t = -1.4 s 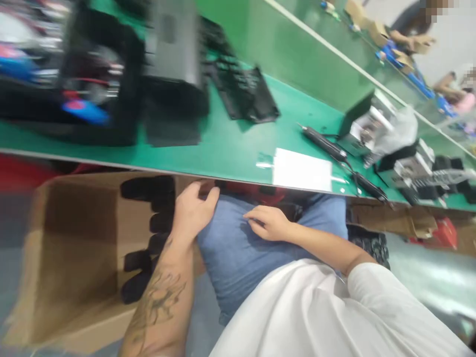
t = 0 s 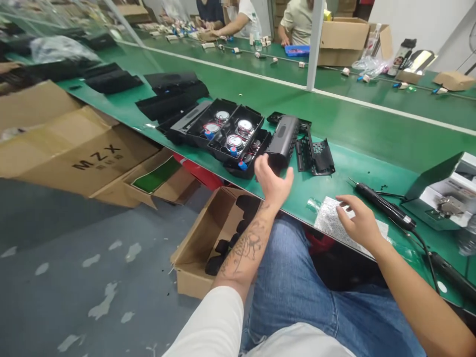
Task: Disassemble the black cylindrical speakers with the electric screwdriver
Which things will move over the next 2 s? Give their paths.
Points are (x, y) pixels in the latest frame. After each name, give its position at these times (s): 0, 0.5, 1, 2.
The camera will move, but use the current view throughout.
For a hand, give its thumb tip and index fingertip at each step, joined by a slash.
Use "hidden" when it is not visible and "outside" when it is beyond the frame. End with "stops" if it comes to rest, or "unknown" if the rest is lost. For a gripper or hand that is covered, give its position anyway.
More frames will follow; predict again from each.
black cylindrical speaker: (283, 141) (280, 139) (323, 247) (357, 260)
left hand: (289, 170)/(266, 155) (284, 162)/(270, 143) (284, 268)/(289, 270) (332, 291)/(327, 224)
right hand: (338, 207)/(335, 200) (320, 218)/(317, 212) (387, 239)/(353, 214) (418, 312)/(407, 247)

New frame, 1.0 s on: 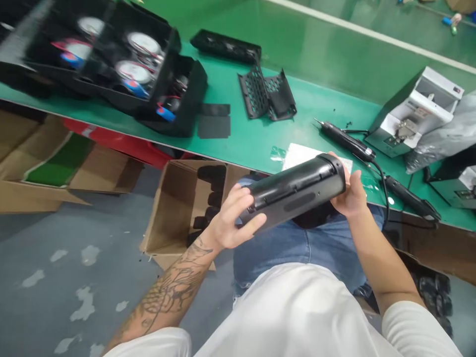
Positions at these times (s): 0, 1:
black cylindrical speaker: (294, 193) (326, 197)
left hand: (258, 221)/(261, 220) (303, 227)/(292, 167)
right hand: (351, 168)/(321, 157) (374, 223)/(369, 177)

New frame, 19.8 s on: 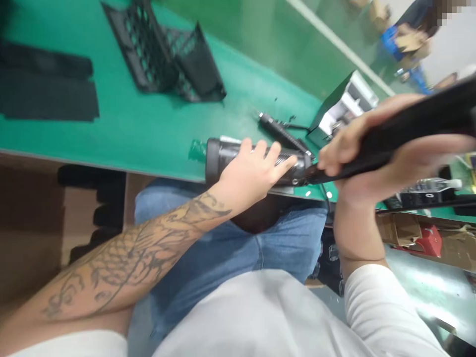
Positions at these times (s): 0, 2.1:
left hand: (267, 183)/(295, 158) (269, 185)/(293, 149)

